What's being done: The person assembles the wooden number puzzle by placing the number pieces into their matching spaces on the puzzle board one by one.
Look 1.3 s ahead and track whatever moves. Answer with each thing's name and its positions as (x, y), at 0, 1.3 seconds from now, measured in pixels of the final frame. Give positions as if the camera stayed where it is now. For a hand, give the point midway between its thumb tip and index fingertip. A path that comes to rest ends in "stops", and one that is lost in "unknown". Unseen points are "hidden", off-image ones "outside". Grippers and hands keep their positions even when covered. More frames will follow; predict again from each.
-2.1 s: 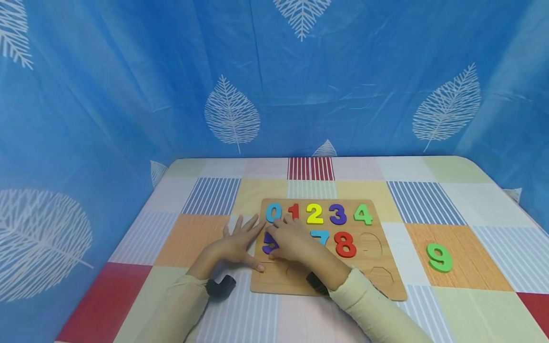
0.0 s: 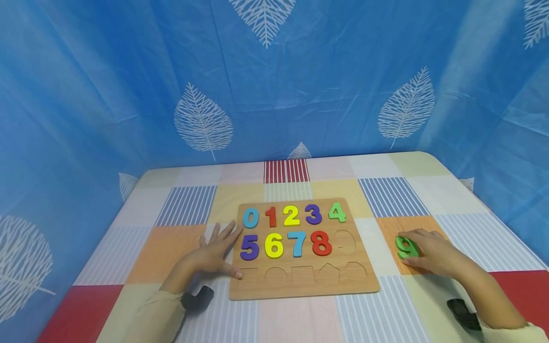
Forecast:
green number 9 piece: (407, 249) (345, 241)
right hand: (403, 249) (342, 243)

